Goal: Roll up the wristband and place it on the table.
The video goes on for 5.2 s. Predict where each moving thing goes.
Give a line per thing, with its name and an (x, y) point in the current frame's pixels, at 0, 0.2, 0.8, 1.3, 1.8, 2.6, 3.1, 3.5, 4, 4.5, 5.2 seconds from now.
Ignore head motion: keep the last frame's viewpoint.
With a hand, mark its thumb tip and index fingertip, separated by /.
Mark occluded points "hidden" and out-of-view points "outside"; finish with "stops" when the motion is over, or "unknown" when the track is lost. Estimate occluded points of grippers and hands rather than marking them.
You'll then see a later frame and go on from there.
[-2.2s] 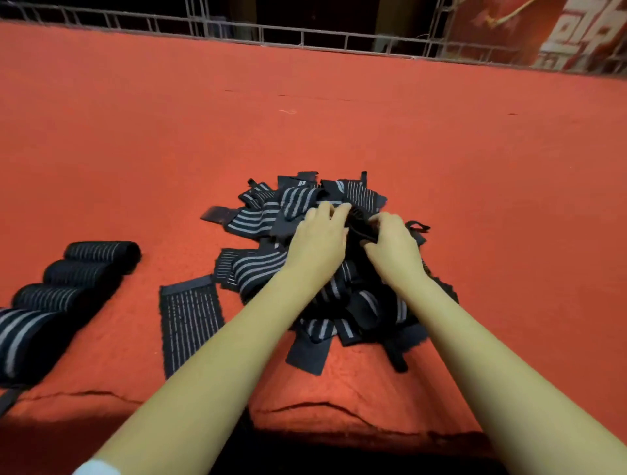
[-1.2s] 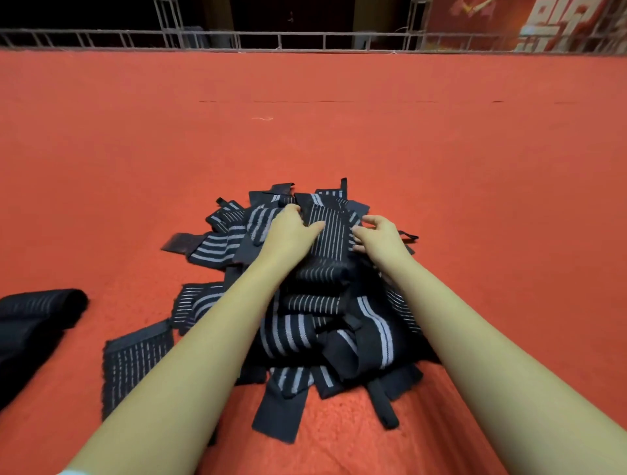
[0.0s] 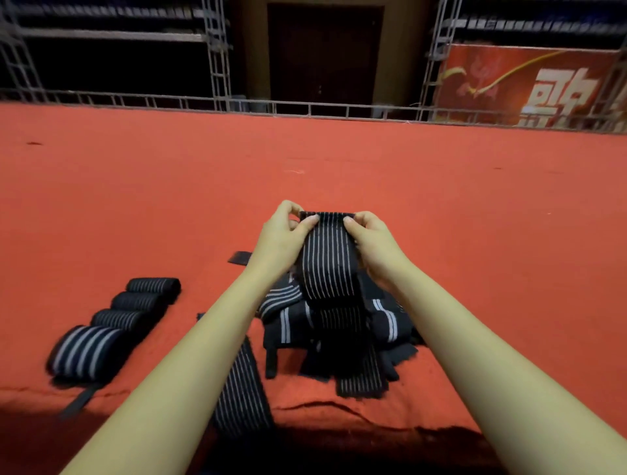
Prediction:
black wristband with thin white stripes: (335, 299) (318, 304) (222, 415) (249, 374) (238, 377) (268, 382) (270, 375) (302, 379) (353, 404) (326, 385) (329, 393)
left hand: (315, 213)/(306, 219) (290, 203)/(278, 210) (176, 208)/(167, 213) (211, 310)/(207, 318) (202, 308)/(199, 312) (282, 336)/(273, 330) (288, 327)/(289, 317) (304, 312)/(307, 306) (334, 331)/(335, 335) (324, 329)/(324, 334) (329, 337)/(333, 335)
right hand: (344, 217)/(340, 221) (325, 207)/(320, 211) (237, 213)/(230, 237) (246, 303)/(255, 313) (231, 306)/(232, 310) (315, 339)/(315, 334) (310, 318)/(312, 315) (311, 332)/(305, 323) (355, 339)/(351, 338) (337, 343)/(333, 347) (346, 339)/(340, 339)

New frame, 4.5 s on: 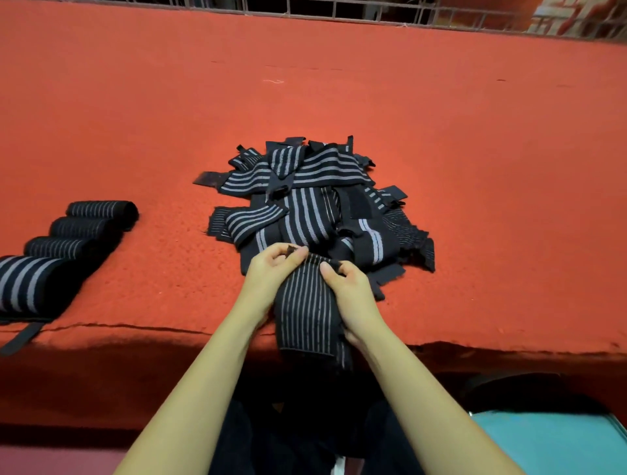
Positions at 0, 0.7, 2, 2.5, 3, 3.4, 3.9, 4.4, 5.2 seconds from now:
black wristband with thin white stripes: (309, 309) (312, 316) (315, 316) (317, 312) (317, 307) (317, 305) stops
left hand: (306, 252)/(305, 257) (312, 260)/(316, 258) (315, 260)/(319, 265) (315, 254)/(322, 267) (315, 268)/(319, 255) (315, 262)/(319, 261) (314, 259)/(317, 259) (315, 257)/(319, 264) (314, 268)/(314, 255)
right hand: (320, 266)/(316, 270) (331, 262)/(323, 262) (330, 271)/(329, 262) (331, 269)/(326, 261) (331, 267)/(329, 255) (333, 259)/(327, 261) (333, 265)/(327, 258) (329, 271)/(329, 259) (325, 266)/(323, 257)

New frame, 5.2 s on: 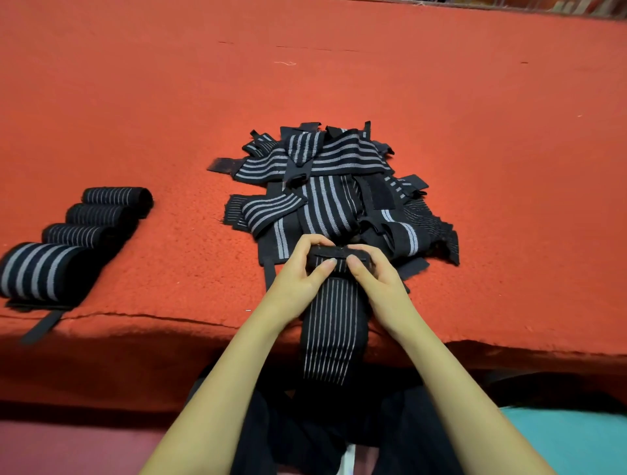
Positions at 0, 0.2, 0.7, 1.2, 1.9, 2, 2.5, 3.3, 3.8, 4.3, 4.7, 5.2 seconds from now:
black wristband with thin white stripes: (337, 294) (338, 291) (337, 291) (335, 288) (333, 289) (332, 286) (333, 283) (334, 278) (339, 270) (339, 266) stops
left hand: (335, 260)/(335, 247) (335, 249)/(345, 239) (337, 251)/(340, 242) (334, 249)/(333, 240) (335, 246)/(336, 248) (335, 250)/(335, 246) (328, 244)/(332, 246) (334, 259)/(332, 244) (341, 262)/(337, 248) (333, 259)/(334, 245) (333, 250)/(331, 238) (331, 283)/(327, 248)
right hand: (347, 259)/(344, 249) (349, 264)/(350, 248) (353, 262)/(349, 253) (348, 260)/(348, 249) (348, 263)/(348, 249) (348, 258)/(347, 247) (347, 258)/(348, 243) (343, 262)/(344, 247) (346, 258)/(347, 246) (346, 264)/(348, 244) (341, 272)/(352, 247) (341, 275)/(346, 258)

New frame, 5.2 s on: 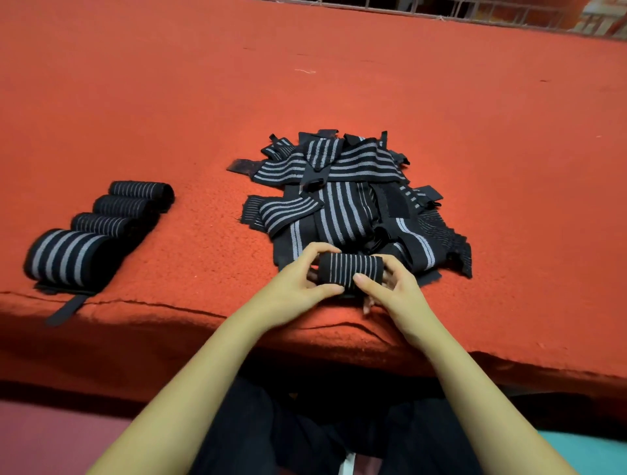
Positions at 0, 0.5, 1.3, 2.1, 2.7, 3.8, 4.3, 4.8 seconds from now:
black wristband with thin white stripes: (350, 270) (216, 258) (191, 200) stops
black wristband with wide grey stripes and velcro tab: (333, 168) (333, 168) (333, 168) (333, 168) (333, 168) (346, 163) (339, 160) (321, 197)
left hand: (344, 286)/(342, 251) (203, 274)/(202, 243) (182, 207)/(184, 182) (181, 199)/(179, 176) (314, 179)/(310, 163) (312, 158)/(308, 158) (310, 173)/(322, 168) (282, 207)/(284, 188)
right hand: (355, 279)/(360, 263) (226, 272)/(232, 242) (200, 208)/(209, 188) (197, 204)/(210, 176) (346, 183)/(340, 173) (332, 195)/(330, 175) (350, 176)/(339, 146) (345, 204)/(336, 195)

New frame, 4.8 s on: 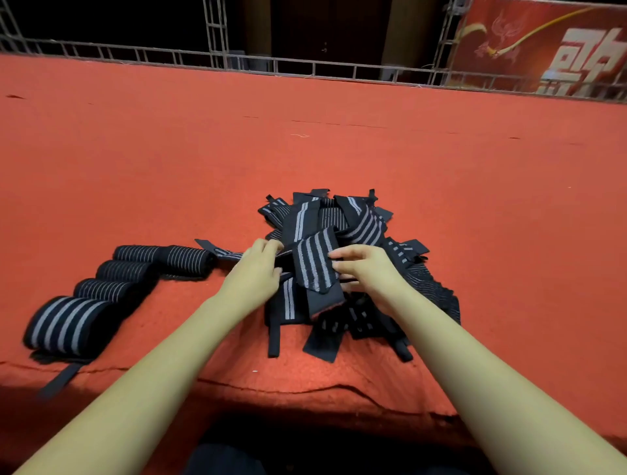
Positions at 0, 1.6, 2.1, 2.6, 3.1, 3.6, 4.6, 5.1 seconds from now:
black wristband with thin white stripes: (186, 261) hidden (221, 259) (218, 255) (200, 258) (203, 258) (202, 261) (195, 258)
black wristband with wide grey stripes and velcro tab: (313, 257) (311, 259) (345, 265) (351, 261) (357, 265) stops
left hand: (276, 267)/(279, 249) (220, 256)/(233, 244) (210, 246)/(223, 234) (214, 266)/(213, 243) (192, 271)/(193, 249) (197, 270)/(203, 246) (202, 275)/(206, 251) (185, 263)/(204, 245)
right hand: (335, 264)/(327, 256) (356, 252)/(360, 256) (254, 262)/(259, 253) (273, 244)/(274, 243) (284, 245)/(289, 253) (283, 247)/(289, 256) (280, 252)/(288, 259) (278, 253)/(288, 261)

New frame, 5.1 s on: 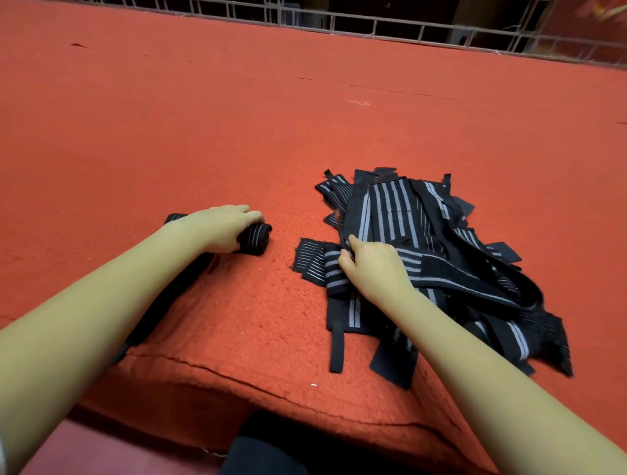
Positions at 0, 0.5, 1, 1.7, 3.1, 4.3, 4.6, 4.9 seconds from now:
black wristband with wide grey stripes and velcro tab: (443, 274) (454, 278) (496, 256) hidden (318, 388) (303, 370) (303, 379) (298, 360)
pile of black striped wristbands: (421, 266) (421, 266) (421, 266) (421, 266) (421, 266) (450, 261) stops
left hand: (239, 241)/(258, 223) (302, 226)/(306, 214) (474, 192)/(455, 198) outside (296, 302)/(273, 283) (291, 288)/(283, 270) (292, 295)/(280, 268) (391, 275)/(389, 255)
right hand: (345, 244)/(355, 255) (363, 225)/(365, 234) (496, 215)/(486, 225) outside (362, 306)/(359, 281) (357, 303)/(350, 271) (378, 303)/(377, 273) (452, 298)/(450, 265)

